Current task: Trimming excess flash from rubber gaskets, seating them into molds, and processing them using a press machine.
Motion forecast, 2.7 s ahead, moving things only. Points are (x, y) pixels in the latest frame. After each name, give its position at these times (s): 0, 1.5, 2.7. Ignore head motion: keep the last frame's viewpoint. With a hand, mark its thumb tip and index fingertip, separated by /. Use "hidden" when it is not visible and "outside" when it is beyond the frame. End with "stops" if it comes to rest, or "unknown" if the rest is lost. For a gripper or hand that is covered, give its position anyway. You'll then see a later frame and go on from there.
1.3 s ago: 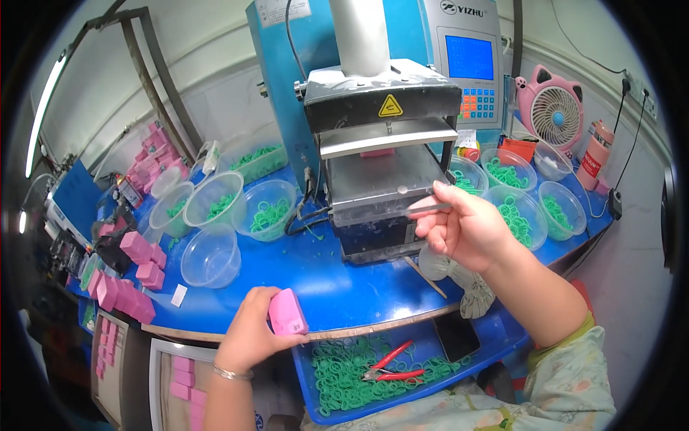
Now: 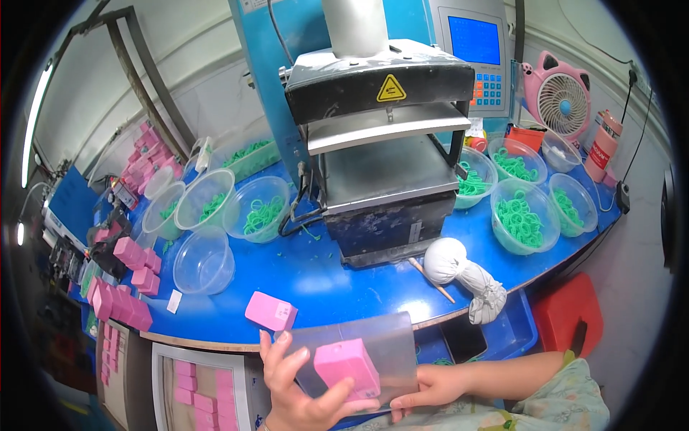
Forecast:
pink rectangular mold: (347, 369) (381, 141) hidden
flat metal plate: (350, 364) (390, 179) (391, 182)
left hand: (365, 391)/(346, 380) (295, 311)/(257, 279) (282, 318)/(235, 277)
right hand: (393, 403)/(368, 393) (452, 183)/(433, 212) (429, 178)/(419, 218)

